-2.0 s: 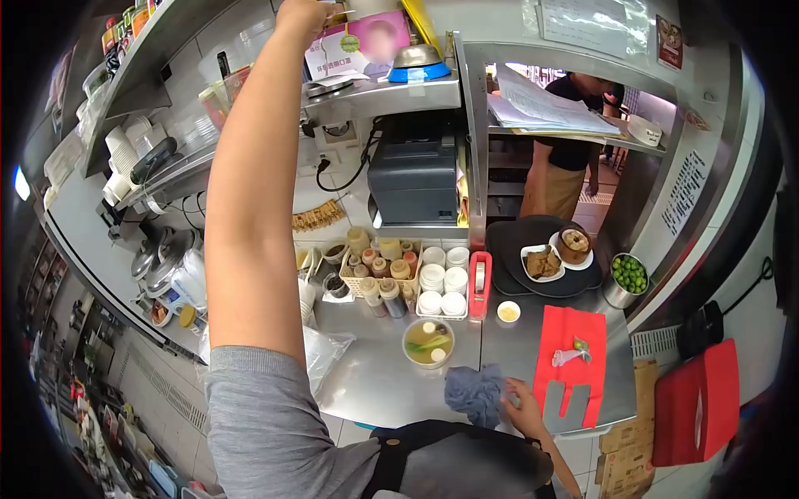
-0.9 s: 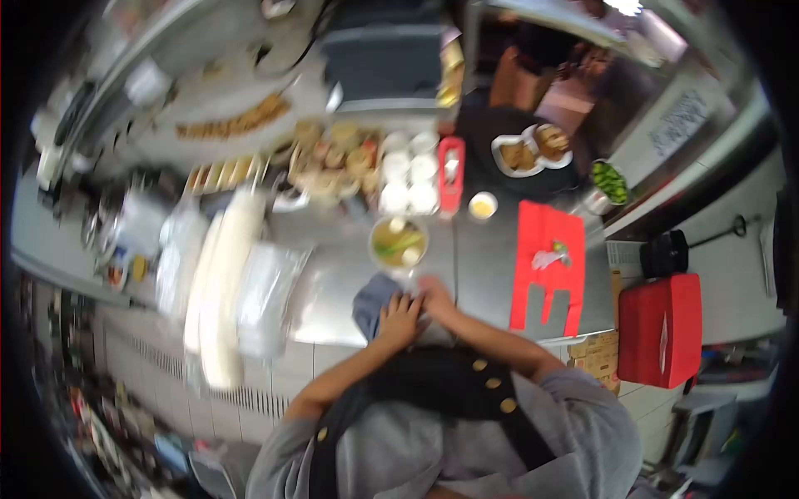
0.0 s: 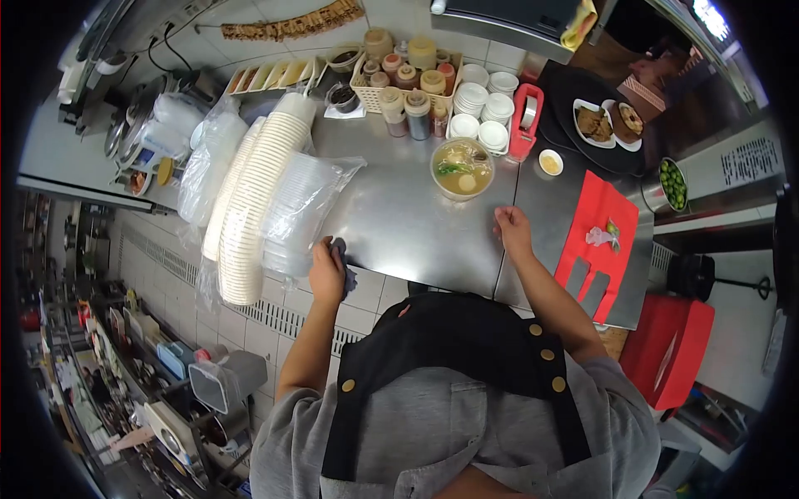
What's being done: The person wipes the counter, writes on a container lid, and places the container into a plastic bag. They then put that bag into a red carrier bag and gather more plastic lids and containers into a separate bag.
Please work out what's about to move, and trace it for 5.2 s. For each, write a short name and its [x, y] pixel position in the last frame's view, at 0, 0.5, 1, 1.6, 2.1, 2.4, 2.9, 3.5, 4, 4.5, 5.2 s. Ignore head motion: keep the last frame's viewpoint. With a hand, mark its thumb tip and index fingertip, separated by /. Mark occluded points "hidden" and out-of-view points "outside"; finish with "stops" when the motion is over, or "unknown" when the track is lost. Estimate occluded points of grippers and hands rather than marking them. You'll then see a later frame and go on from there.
blue-grey cleaning cloth: [341, 264] [385, 185] [388, 186] [388, 186] [388, 186] [386, 183] [438, 174] [461, 204] [432, 255] [362, 196] [446, 206]
round plastic soup container: [462, 168] [462, 168] [463, 169] [519, 194] [545, 225] stops
left hand: [337, 250]/[330, 238] [385, 178]/[374, 171] [434, 167]/[429, 165] [487, 186]/[482, 183] [515, 214]/[512, 208] [424, 197]/[422, 180] [459, 178]/[455, 159] [469, 236]/[480, 234] [420, 296]/[431, 296] [351, 208]/[364, 198] [470, 225]/[483, 215]
right hand: [495, 211]/[496, 210] [493, 161]/[494, 159] [489, 165]/[491, 163] [546, 199]/[547, 196] [570, 232]/[570, 226] [587, 237]/[588, 230] [592, 266]/[590, 259] [589, 272]/[588, 265] [576, 257]/[575, 250] [574, 258]/[573, 251] [578, 219]/[576, 214]

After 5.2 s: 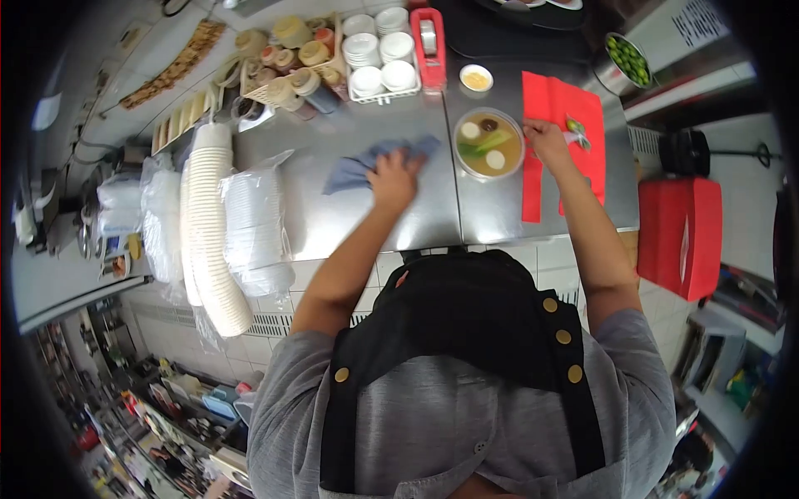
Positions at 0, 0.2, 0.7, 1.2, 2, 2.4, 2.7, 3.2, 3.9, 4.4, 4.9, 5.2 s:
blue-grey cleaning cloth: [377, 166] [385, 214] [291, 190] stops
clear round plastic lid: hidden hidden hidden hidden hidden hidden hidden [442, 88] [489, 139] stops
left hand: [408, 176]/[418, 160] [394, 236]/[402, 226] unknown
right hand: [525, 127]/[522, 123] [519, 124]/[522, 113] [541, 120]/[551, 113] [552, 191]/[567, 184] [553, 208]/[566, 203] [561, 203]/[572, 198] [557, 206]/[566, 202] [531, 162]/[529, 156] [523, 154]/[521, 144] [521, 159]/[521, 146] [522, 156]/[527, 141] [490, 98]/[486, 87]

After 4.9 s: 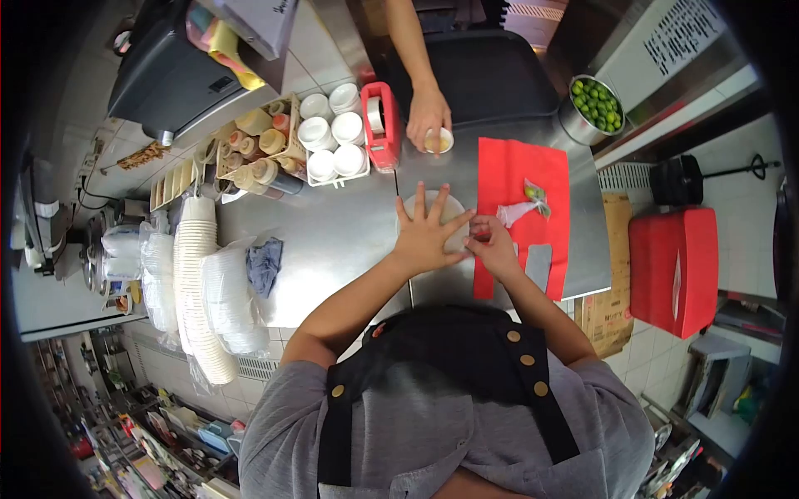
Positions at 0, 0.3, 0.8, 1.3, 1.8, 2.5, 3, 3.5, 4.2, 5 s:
round plastic soup container: [434, 226] [434, 226] [434, 226] [434, 226] [434, 226] [434, 226] [431, 230] [388, 229] [357, 235] [355, 235]
clear round plastic lid: [434, 223] [431, 227] [431, 227] [431, 227] [431, 227] [431, 227] [430, 228] [386, 227] [355, 233] [354, 233]
left hand: [461, 250]/[469, 209] [356, 127]/[378, 131] [322, 171]/[381, 187] [382, 282]/[392, 287] [401, 265]/[389, 262] [415, 260]/[401, 245] [425, 272]/[399, 246] [355, 246]/[352, 225] [350, 248]/[329, 231] [345, 254]/[329, 232]
right hand: [466, 238]/[473, 220] [426, 185]/[423, 173] [384, 155]/[379, 159] [386, 160]/[400, 153] [460, 182]/[461, 184] [451, 204]/[454, 198] [475, 191]/[448, 192] [424, 221]/[409, 211] [384, 231]/[397, 207] [372, 259]/[357, 245]

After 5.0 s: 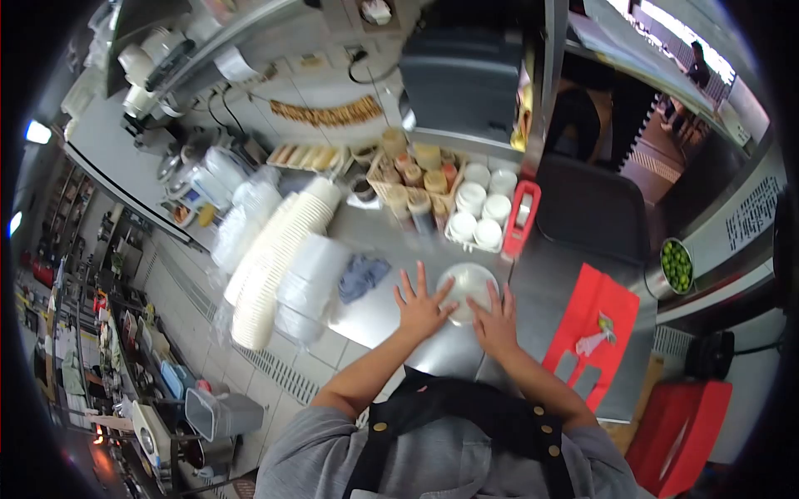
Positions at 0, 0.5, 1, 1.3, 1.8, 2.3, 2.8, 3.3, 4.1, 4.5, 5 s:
black marker pen: hidden outside [352, 164] [455, 305] [402, 239] [426, 253] [428, 252] [442, 261] [446, 268] [452, 270] [455, 274]
left hand: [455, 305]/[451, 281] [258, 46]/[242, 45] unknown
right hand: [476, 319]/[471, 302] [529, 335]/[546, 323] [527, 330]/[539, 317] [448, 345]/[435, 337] [481, 338]/[490, 333] [484, 337]/[492, 331] [482, 338]/[491, 333] [485, 339]/[493, 338] stops

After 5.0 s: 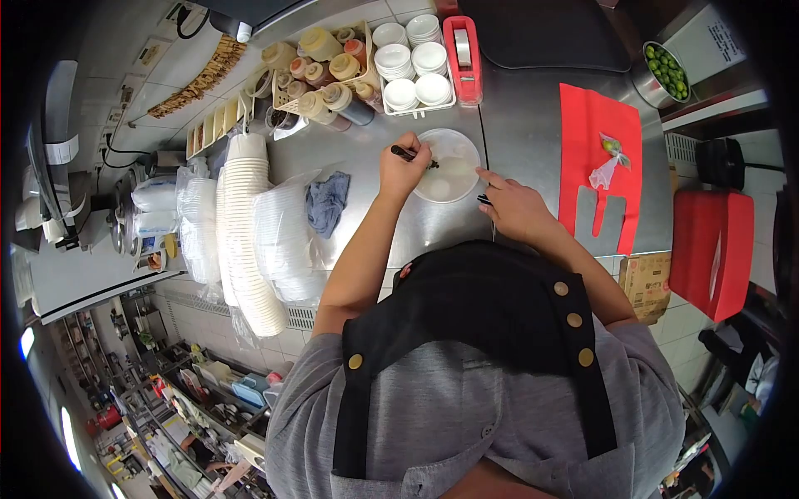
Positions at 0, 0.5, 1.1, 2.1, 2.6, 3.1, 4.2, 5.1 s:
blue-grey cleaning cloth: [326, 202] [326, 202] [326, 202] [326, 202] [326, 202] [326, 202] [501, 217] [344, 210]
black marker pen: [412, 157] [418, 157] [426, 158] [436, 123] [416, 66] stops
small clear bag with lime and condiments: [609, 161] [609, 161] [609, 161] [609, 161] [617, 164] [624, 170] [624, 170] [571, 118]
left hand: [429, 145]/[416, 159] [435, 147]/[422, 158] [443, 149]/[429, 159] [460, 122]/[441, 128] [430, 87]/[416, 71] [432, 216]/[427, 210] [374, 223]/[375, 216] [444, 209]/[441, 194]
right hand: [486, 209]/[497, 206] [486, 210]/[498, 207] [488, 209]/[497, 203] [467, 182]/[469, 150] [598, 192]/[602, 186] [521, 204]/[522, 197] [521, 227]/[520, 213] [584, 127]/[584, 126]

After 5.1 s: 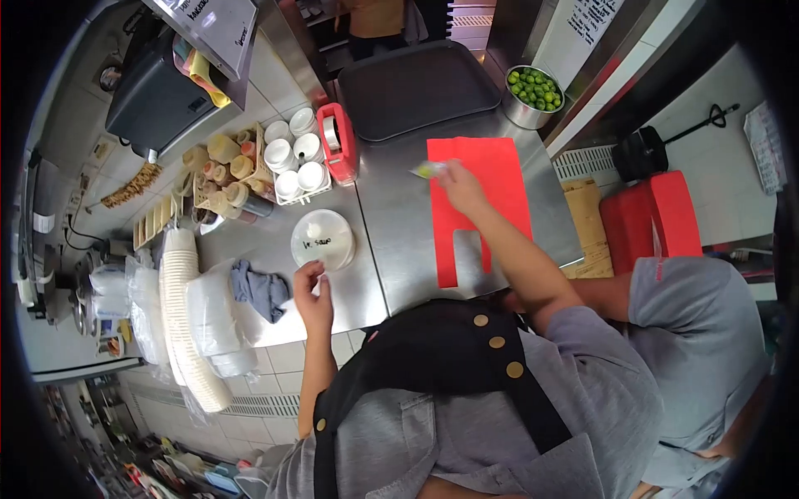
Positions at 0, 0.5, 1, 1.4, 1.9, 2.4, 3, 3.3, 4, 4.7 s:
small clear bag with lime and condiments: [433, 170] [378, 170] stops
red carrier bag: [478, 200] [484, 210] [463, 213] stops
clear plastic bag: hidden hidden hidden hidden [90, 321] [100, 292] [144, 326] [211, 346] [359, 491] [399, 467]
left hand: [322, 278]/[316, 266] [395, 279]/[396, 269] [409, 310]/[412, 300] [308, 349]/[306, 340] [101, 319]/[100, 319] [91, 278]/[88, 276] [188, 387]/[184, 387] [226, 375]/[231, 368] [337, 443]/[336, 445] [366, 473]/[361, 468]
right hand: [444, 174]/[447, 173] [484, 240]/[487, 234] [459, 250]/[463, 239] [354, 277]/[344, 263] [222, 370]/[208, 362] [257, 362]/[246, 352] [177, 342]/[181, 343] [258, 389]/[238, 377] outside [404, 411]/[406, 403]

